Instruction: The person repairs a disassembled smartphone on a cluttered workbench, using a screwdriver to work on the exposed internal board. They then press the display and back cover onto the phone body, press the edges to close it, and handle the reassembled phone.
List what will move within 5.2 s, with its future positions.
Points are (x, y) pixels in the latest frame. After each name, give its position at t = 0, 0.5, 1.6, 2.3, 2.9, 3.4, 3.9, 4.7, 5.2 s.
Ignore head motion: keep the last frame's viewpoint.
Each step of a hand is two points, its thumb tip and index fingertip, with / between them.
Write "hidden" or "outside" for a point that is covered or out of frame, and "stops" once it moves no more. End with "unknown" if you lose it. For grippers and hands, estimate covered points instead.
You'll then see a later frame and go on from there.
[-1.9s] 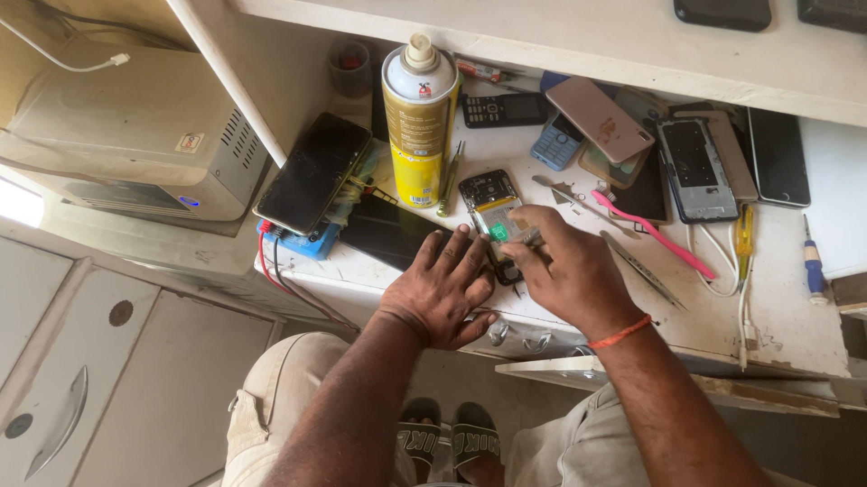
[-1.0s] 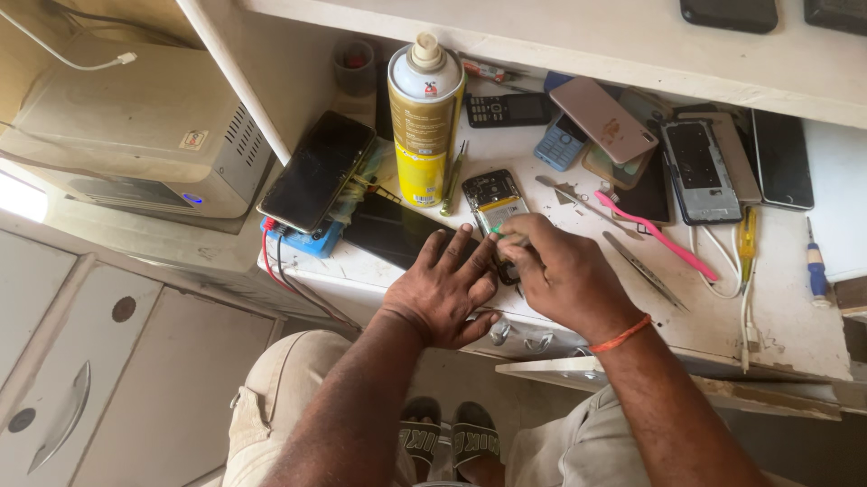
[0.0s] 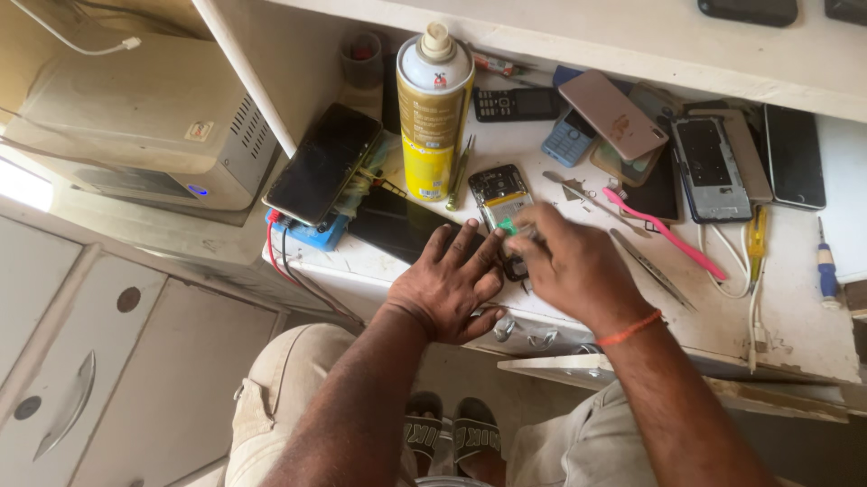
silver precision screwdriver: (532, 238) (530, 240) (515, 231) (586, 217) (608, 209) (597, 210) (604, 210) (595, 219) (595, 219)
left hand: (500, 312)/(492, 271) (502, 312)/(494, 269) (500, 313)/(492, 271) (494, 312)/(500, 253) stops
right hand: (508, 241)/(521, 221) (512, 242)/(518, 208) (501, 240)/(510, 214) (564, 215)/(596, 172) (597, 206)/(635, 166) (581, 210)/(616, 167) (590, 206)/(630, 166) (584, 216)/(611, 175) (585, 216)/(612, 175)

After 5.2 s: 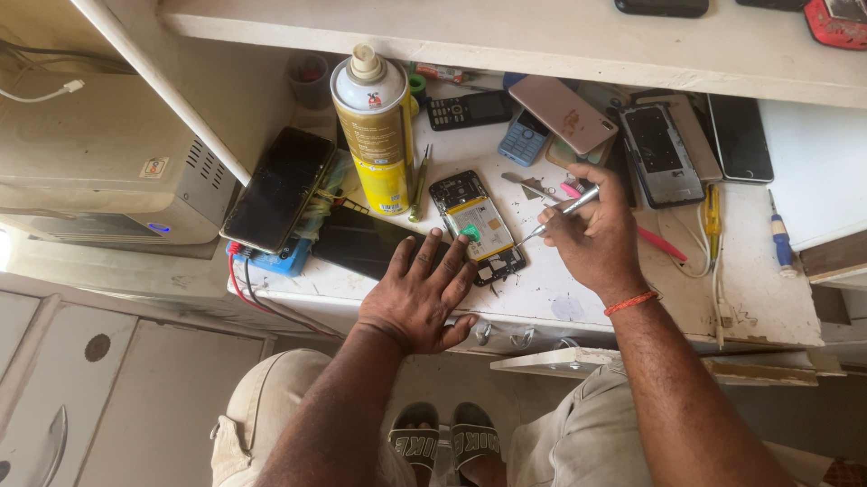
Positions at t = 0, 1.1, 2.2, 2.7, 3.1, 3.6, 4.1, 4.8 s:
silver precision screwdriver: (561, 214) (559, 214) (553, 218) (551, 217) (545, 217) (546, 217) (543, 218) (545, 225)
right hand: (551, 212)/(572, 169) (549, 214)/(570, 169) (537, 221)/(554, 171) (534, 221)/(551, 170) (520, 227)/(535, 183) (522, 228)/(539, 197) (520, 223)/(536, 203) (534, 226)/(535, 202)

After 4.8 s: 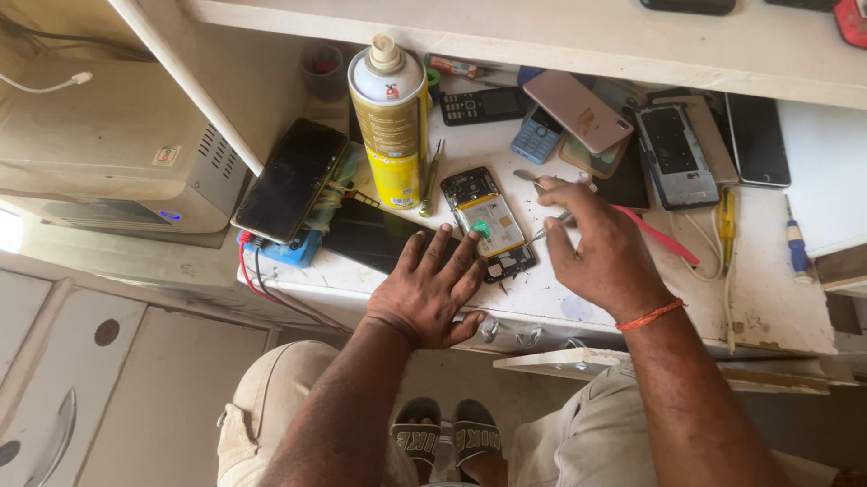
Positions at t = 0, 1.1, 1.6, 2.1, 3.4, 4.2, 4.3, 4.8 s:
silver precision screwdriver: (557, 223) (551, 225) (551, 224) (555, 217) (536, 221) (536, 221) (533, 223) (554, 224)
right hand: (545, 225)/(547, 200) (539, 225)/(534, 200) (543, 223)/(539, 204) (532, 218)/(546, 197) (529, 226)/(535, 205) (527, 226)/(534, 206) (524, 229)/(532, 211) (542, 222)/(557, 204)

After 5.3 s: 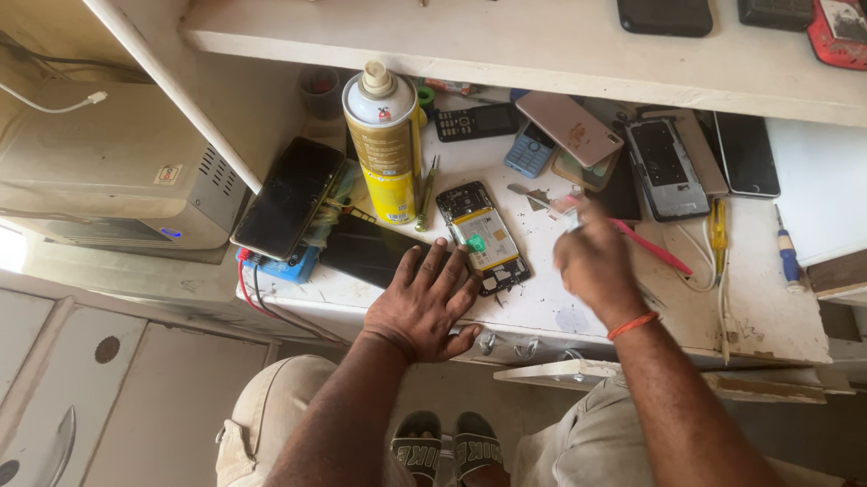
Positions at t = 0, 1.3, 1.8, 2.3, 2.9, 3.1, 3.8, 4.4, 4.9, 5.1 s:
silver precision screwdriver: (572, 227) (507, 246) (488, 241) (481, 241) (577, 227) (556, 244) (564, 263) stops
rose-gold phone back cover with black inner side: (569, 129) (569, 129) (569, 129) (569, 129) (569, 129) (569, 129) (572, 134) (623, 172) (562, 220) (538, 232)
left hand: (476, 330)/(475, 272) (481, 328)/(477, 265) (483, 329)/(477, 262) (486, 329)/(478, 257) (479, 332)/(471, 259) (480, 332)/(471, 260) (488, 335)/(477, 263) (527, 312)/(547, 328) (468, 332)/(480, 331) (480, 301)/(459, 260)
right hand: (567, 238)/(554, 213) (495, 252)/(508, 250) (493, 248)/(494, 239) (491, 249)/(490, 240) (587, 236)/(580, 218) (557, 249)/(554, 232) (587, 174)/(602, 143) (673, 190)/(670, 189) (615, 234)/(612, 230) (596, 237)/(594, 232)

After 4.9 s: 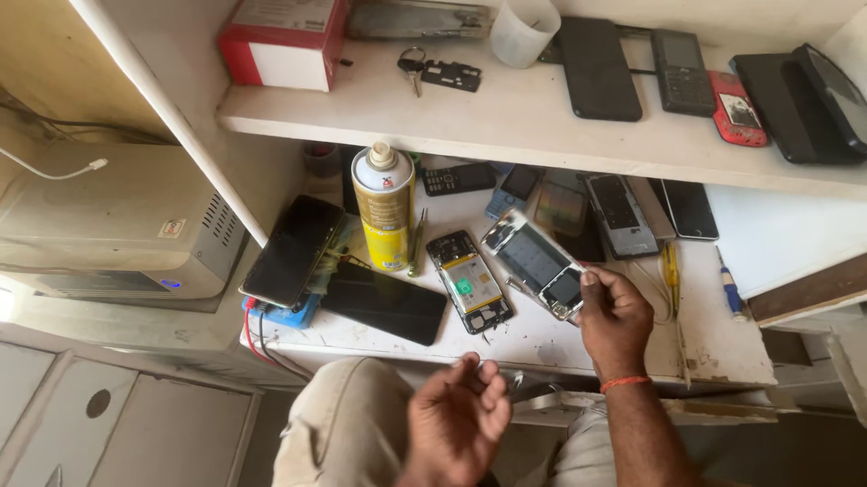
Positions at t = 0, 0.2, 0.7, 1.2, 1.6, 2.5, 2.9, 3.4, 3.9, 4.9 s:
rose-gold phone back cover with black inner side: (538, 264) (516, 275) (509, 265) (469, 255) (477, 243) (480, 234) (482, 233) (490, 246) (492, 241) (511, 245)
left hand: (457, 370)/(469, 368) (468, 339)/(447, 302) (483, 271)/(453, 252) (462, 260)/(466, 259) (449, 245)/(464, 247) (453, 249)/(465, 235) (468, 256)/(474, 241) (473, 261)/(473, 253) (460, 262)/(465, 262) (482, 266)/(484, 271)
right hand: (585, 275)/(582, 271) (569, 277)/(567, 273) (561, 275)/(551, 274) (551, 267)/(549, 264) (535, 273)/(534, 260) (580, 262)/(572, 265) (579, 270)/(575, 267) (549, 278)/(547, 264) (519, 282)/(515, 274) (517, 284)/(515, 276)

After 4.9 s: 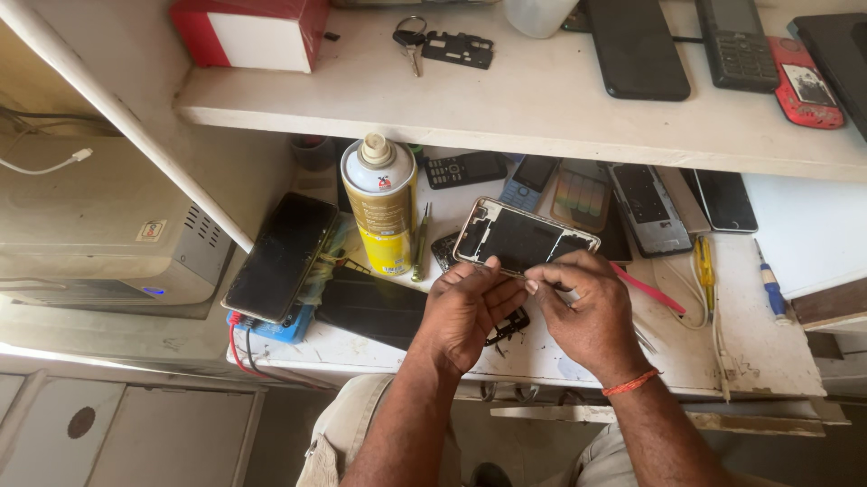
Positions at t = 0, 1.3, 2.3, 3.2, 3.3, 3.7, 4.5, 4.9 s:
rose-gold phone back cover with black inner side: (526, 243) (513, 247) (508, 261) (506, 265) (506, 264) (511, 251) (516, 246) (517, 248)
left hand: (492, 264)/(494, 270) (471, 249)/(495, 258) (470, 257)/(490, 267) (466, 260)/(484, 269) (468, 259)/(484, 268) (477, 253)/(495, 259) stops
right hand: (531, 284)/(529, 275) (536, 287)/(520, 281) (531, 302)/(525, 291) (527, 302)/(528, 292) (527, 301)/(527, 292) (529, 293)/(531, 282) stops

